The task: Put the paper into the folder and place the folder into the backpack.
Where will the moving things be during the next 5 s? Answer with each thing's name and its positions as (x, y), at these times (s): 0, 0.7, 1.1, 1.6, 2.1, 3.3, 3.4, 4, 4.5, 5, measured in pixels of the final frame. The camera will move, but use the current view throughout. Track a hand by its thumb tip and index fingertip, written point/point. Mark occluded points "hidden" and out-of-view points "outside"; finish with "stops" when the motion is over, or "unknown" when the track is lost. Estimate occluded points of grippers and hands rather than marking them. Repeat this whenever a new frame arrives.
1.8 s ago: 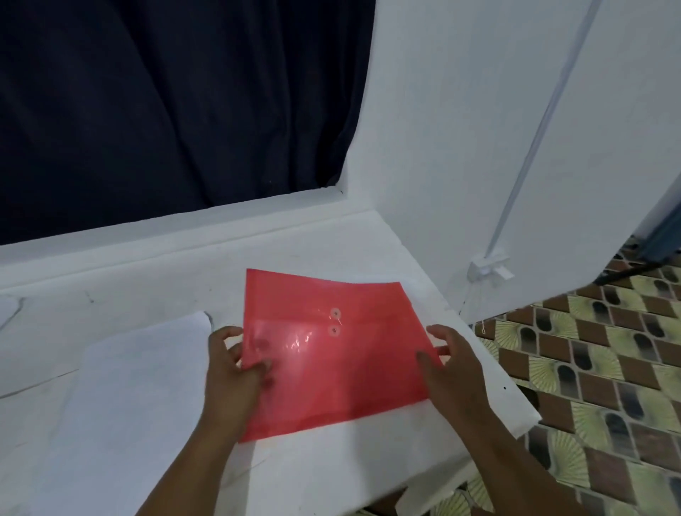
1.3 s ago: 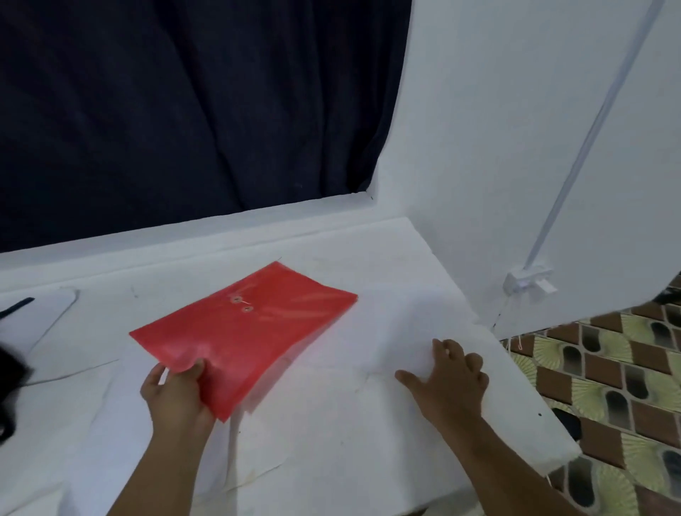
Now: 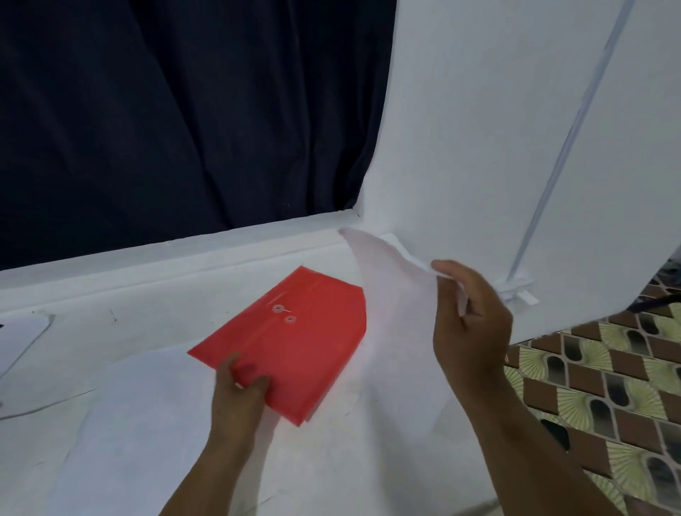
red plastic folder: (293, 335) (356, 334) stops
white paper sheet: (404, 335) (198, 326) (148, 420) (159, 428) (159, 428) (159, 428) (159, 428) (159, 428) (159, 428) hidden
white paper sheet: (19, 338) (19, 338) (19, 338) (19, 338) (19, 338) (19, 338) (1, 378) outside (93, 367) (166, 420)
left hand: (267, 377)/(243, 349) (113, 350)/(132, 335) (68, 431)/(48, 452) (90, 463)/(94, 436) (73, 456)/(82, 434) outside outside outside outside (83, 453)/(87, 419)
right hand: (447, 278)/(438, 264) (259, 247)/(261, 230) (190, 387)/(212, 347) (205, 419)/(216, 401) (191, 396)/(191, 381) outside outside outside (93, 377)/(86, 367) (198, 415)/(192, 385)

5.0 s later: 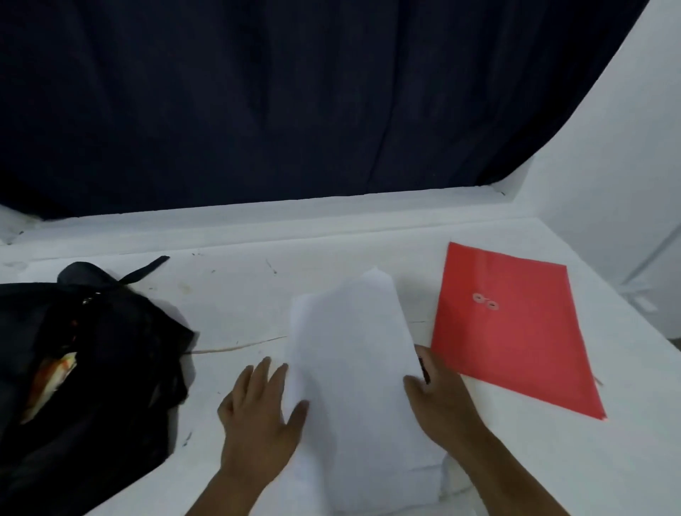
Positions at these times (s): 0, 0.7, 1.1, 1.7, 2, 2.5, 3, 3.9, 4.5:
black backpack: (75, 388) (75, 388) (75, 388) outside outside outside outside outside (31, 381)
white paper sheet: (356, 378) (349, 392) stops
white paper sheet: hidden hidden hidden hidden hidden outside outside (38, 441) (301, 395)
left hand: (305, 398)/(289, 365) (300, 418)/(294, 378) (259, 404)/(251, 378) outside outside outside outside outside (241, 367)/(225, 322)
right hand: (409, 380)/(399, 350) (413, 415)/(404, 381) (384, 393)/(383, 375) (154, 436)/(144, 420) (93, 440)/(88, 421) (96, 438)/(84, 424) (33, 450)/(90, 385) (171, 373)/(168, 369) (374, 333)/(372, 328)

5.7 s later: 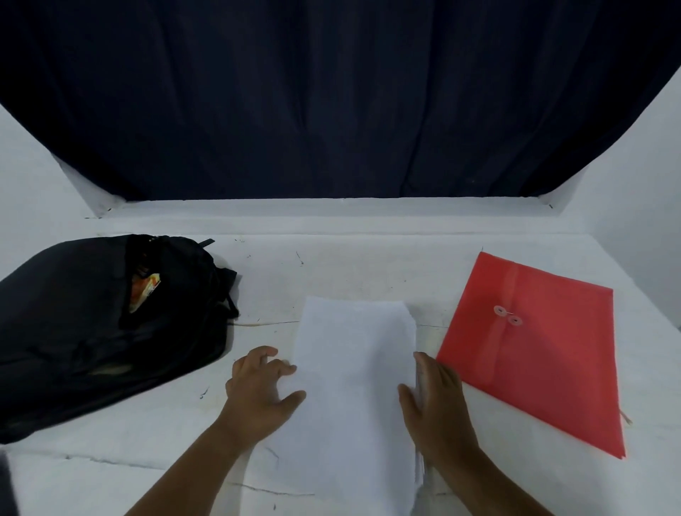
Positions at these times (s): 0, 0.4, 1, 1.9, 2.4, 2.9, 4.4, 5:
stack of white papers: (351, 410) (351, 410) (323, 379) (254, 289) (252, 287) (266, 283) (282, 285) (418, 355)
left hand: (303, 392)/(297, 369) (308, 387)/(297, 363) (299, 373)/(276, 344) (248, 284)/(225, 257) (240, 278)/(225, 254) (245, 293)/(234, 266) (249, 315)/(253, 305) (356, 337)/(363, 326)
right hand: (401, 384)/(413, 352) (388, 384)/(401, 350) (373, 363)/(357, 343) (345, 292)/(352, 265) (347, 289)/(341, 277) (350, 304)/(349, 288) (355, 316)/(353, 303) (479, 396)/(484, 371)

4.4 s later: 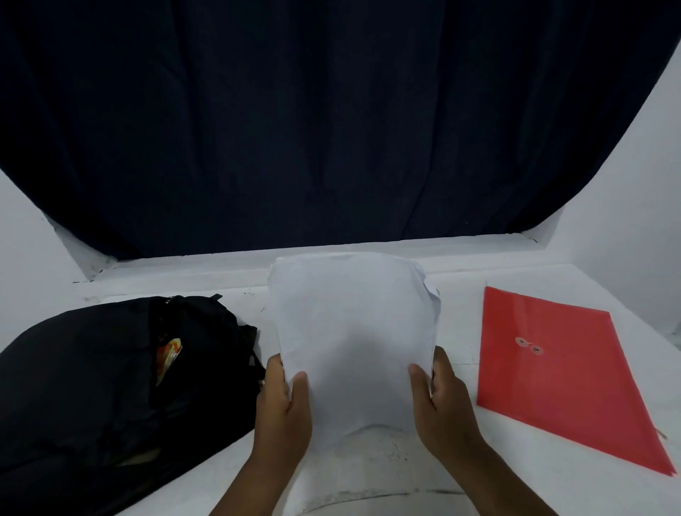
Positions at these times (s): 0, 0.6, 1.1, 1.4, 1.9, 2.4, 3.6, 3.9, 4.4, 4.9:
red plastic folder: (562, 369) (562, 369) (551, 360) (530, 355) (458, 359) (390, 383) (432, 377) (432, 377) (388, 455) (418, 448)
stack of white papers: (356, 343) (483, 401) outside (655, 405) (563, 358) (510, 358) (349, 412) (347, 422) (324, 393) (335, 402)
left hand: (300, 375)/(305, 363) (407, 386)/(413, 373) (540, 417)/(519, 387) (527, 433)/(506, 402) (432, 397)/(407, 371) (400, 431)/(373, 427) (319, 416)/(316, 398) (306, 413)/(307, 399) (291, 408)/(288, 390) (295, 409)/(295, 395)
right hand: (411, 365)/(407, 351) (545, 432)/(546, 406) outside outside (610, 386)/(606, 369) (552, 377)/(548, 364) (421, 413)/(411, 399) (414, 456)/(451, 422) (404, 474)/(449, 425) (511, 464)/(500, 415)

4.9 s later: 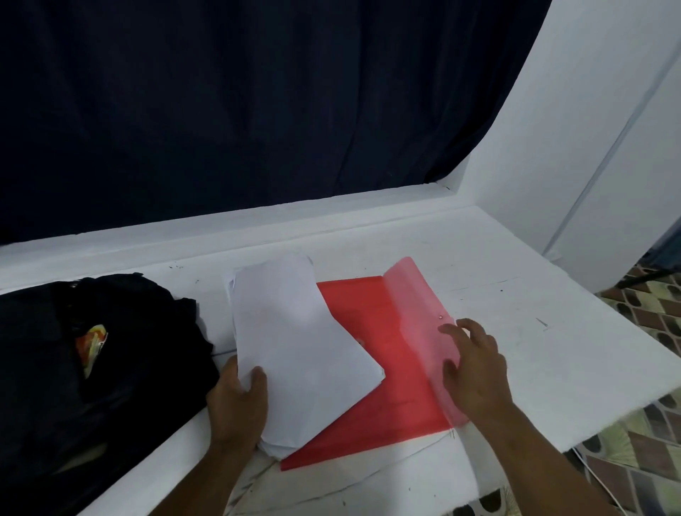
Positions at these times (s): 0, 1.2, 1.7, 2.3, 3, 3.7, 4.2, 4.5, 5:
red plastic folder: (378, 372) (321, 339) (321, 339) (358, 357) (352, 348) (352, 357) stops
stack of white papers: (296, 353) (416, 348) (451, 314) (471, 308) (457, 330) (420, 342) (387, 349) (379, 354) (358, 349)
left hand: (257, 367)/(253, 355) (372, 352)/(365, 331) (381, 363)/(385, 340) (412, 367)/(387, 342) (399, 336)/(389, 326) (334, 332)/(318, 324) (302, 358)/(280, 337) stops
right hand: (450, 368)/(439, 332) (459, 337)/(445, 337) (486, 320)/(478, 310) (514, 305)/(504, 302) (487, 309)/(471, 301) (449, 326)/(442, 312) (413, 321)/(407, 324) (426, 323)/(418, 318) (404, 323)/(393, 315)

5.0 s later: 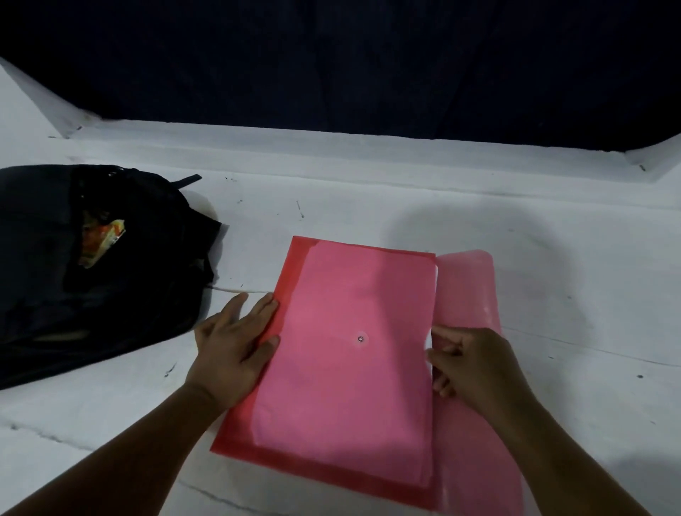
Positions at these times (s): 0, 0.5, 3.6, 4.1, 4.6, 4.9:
left hand: (275, 336)/(275, 296) (272, 332)/(275, 298) (259, 328)/(271, 296) (264, 328)/(272, 295) (275, 336)/(271, 296) (276, 336)/(270, 296)
right hand: (431, 354)/(423, 335) (424, 339)/(412, 319) unknown

